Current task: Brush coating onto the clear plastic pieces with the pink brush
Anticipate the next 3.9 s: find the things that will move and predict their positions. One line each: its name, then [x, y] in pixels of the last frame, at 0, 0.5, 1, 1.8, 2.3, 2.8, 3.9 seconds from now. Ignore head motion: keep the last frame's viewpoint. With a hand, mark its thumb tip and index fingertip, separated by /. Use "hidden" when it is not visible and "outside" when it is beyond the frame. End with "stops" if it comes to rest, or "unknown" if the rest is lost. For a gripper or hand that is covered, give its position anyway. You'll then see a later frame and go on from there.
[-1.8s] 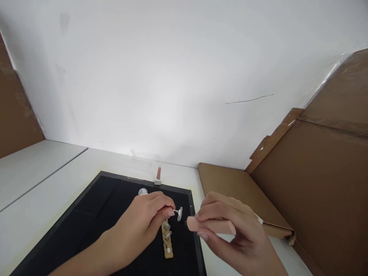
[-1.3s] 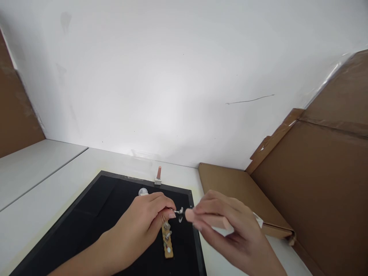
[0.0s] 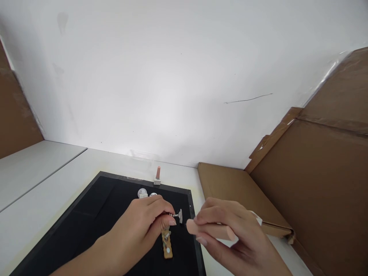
pink-handled polish brush: [209, 230] [214, 216] [210, 221] [220, 226] [212, 218] [218, 227] [208, 224]
clear plastic nail tip on a metal peg: [180, 216] [180, 218] [180, 220] [181, 224] [182, 226] [181, 224] [179, 216]
left hand: [170, 212]/[173, 221] [171, 214]/[173, 222] [173, 216]/[174, 226] [173, 219]/[174, 228] [173, 220]/[174, 229] [172, 219]/[173, 227] [168, 210]/[172, 221]
right hand: [198, 219]/[196, 225] [203, 218]/[199, 218] [202, 217]/[199, 220] [205, 219]/[205, 221] [204, 217]/[202, 219] [203, 223]/[204, 224] [198, 217]/[198, 221]

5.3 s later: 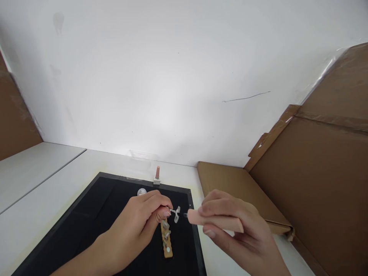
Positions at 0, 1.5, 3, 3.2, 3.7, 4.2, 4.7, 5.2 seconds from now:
pink-handled polish brush: [212, 220] [224, 224] [216, 208] [209, 238] [203, 236] [219, 186] [228, 196] [238, 202]
clear plastic nail tip on a metal peg: [177, 214] [171, 220] [168, 209] [170, 209] [170, 212] stops
left hand: [165, 206]/[171, 216] [176, 206]/[171, 223] [176, 198]/[170, 214] [176, 198]/[170, 214] [176, 201]/[171, 215] stops
right hand: [202, 213]/[201, 213] [216, 234]/[209, 223] [201, 205]/[200, 206] [196, 231]/[195, 228] [191, 225]/[190, 227] [219, 182]/[211, 188] [233, 187]/[220, 188] [245, 187]/[233, 191]

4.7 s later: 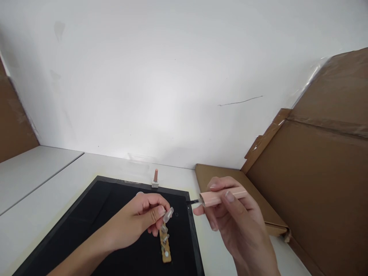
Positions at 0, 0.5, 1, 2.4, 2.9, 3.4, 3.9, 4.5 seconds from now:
pink-handled polish brush: [220, 197] [228, 203] [221, 194] [214, 192] [218, 198] [219, 202] [221, 205] [225, 209]
right hand: [224, 188]/[213, 189] [234, 188]/[224, 192] [225, 182]/[218, 186] [221, 179]/[215, 187] [222, 181]/[218, 188] [223, 183]/[217, 191] [225, 183]/[218, 194] [230, 187]/[224, 201]

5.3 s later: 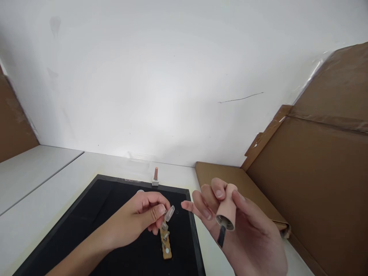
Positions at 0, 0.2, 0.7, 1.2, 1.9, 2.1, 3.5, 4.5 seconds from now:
pink-handled polish brush: [227, 209] [218, 208] [196, 212] [201, 207] [210, 194] [207, 191] [199, 208] [203, 209]
clear plastic nail tip on a metal peg: [170, 213] [170, 213] [170, 212] [169, 213] [169, 213] [169, 213] [169, 213] [166, 206]
left hand: [172, 205]/[170, 217] [173, 203]/[170, 216] [174, 204]/[169, 217] [173, 203]/[169, 218] [174, 203]/[169, 216] [174, 202]/[169, 215] [173, 204]/[170, 218] [172, 197]/[168, 214]
right hand: [231, 184]/[227, 199] [224, 190]/[216, 203] [187, 205]/[190, 221] [192, 204]/[193, 214] [211, 183]/[207, 202] [208, 175]/[205, 187] [197, 197]/[193, 211] [195, 202]/[194, 208]

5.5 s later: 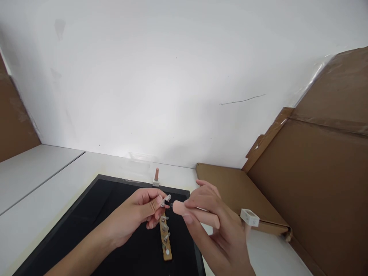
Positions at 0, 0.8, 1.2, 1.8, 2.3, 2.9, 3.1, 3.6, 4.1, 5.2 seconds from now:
pink-handled polish brush: [194, 214] [194, 220] [199, 224] [201, 225] [196, 219] [201, 217] [198, 215] [207, 220] [199, 215] [198, 213]
clear plastic nail tip on a metal peg: [166, 200] [167, 201] [166, 201] [166, 203] [168, 204] [165, 205] [166, 206] [164, 207] [167, 210] [170, 209]
left hand: [170, 194]/[165, 211] [172, 195]/[166, 212] [171, 194]/[166, 211] [172, 195]/[167, 212] [174, 199]/[168, 214] [171, 198]/[164, 215] [171, 199]/[166, 216] [169, 200]/[164, 217] [171, 201]/[167, 219] [171, 200]/[168, 214]
right hand: [189, 208]/[189, 214] [187, 212]/[185, 222] [190, 216]/[188, 220] [191, 216]/[190, 222] [190, 210]/[189, 219] [192, 207]/[192, 215] [188, 204]/[188, 213] [196, 207]/[197, 215] [190, 203]/[191, 214] [190, 204]/[189, 213]

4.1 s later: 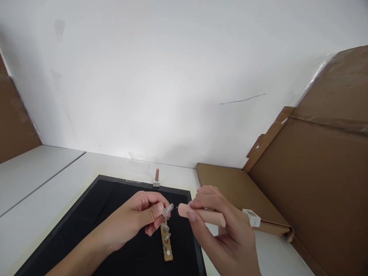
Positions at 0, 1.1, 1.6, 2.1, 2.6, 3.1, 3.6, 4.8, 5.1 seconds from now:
pink-handled polish brush: [200, 215] [199, 213] [201, 219] [198, 209] [203, 213] [203, 221] [226, 215] hidden hidden
clear plastic nail tip on a metal peg: [168, 210] [171, 209] [172, 205] [173, 211] [172, 212] [173, 210] [175, 211] outside outside
left hand: [172, 202]/[168, 219] [172, 200]/[169, 214] [164, 197]/[168, 208] [164, 200]/[169, 211] [164, 200]/[169, 211] [165, 200]/[169, 212] [169, 206]/[172, 210] outside outside
right hand: [191, 203]/[192, 215] [191, 204]/[190, 213] [190, 209]/[190, 220] [190, 203]/[189, 214] [193, 206]/[192, 214] [192, 210]/[192, 219] [217, 205]/[214, 210] unknown

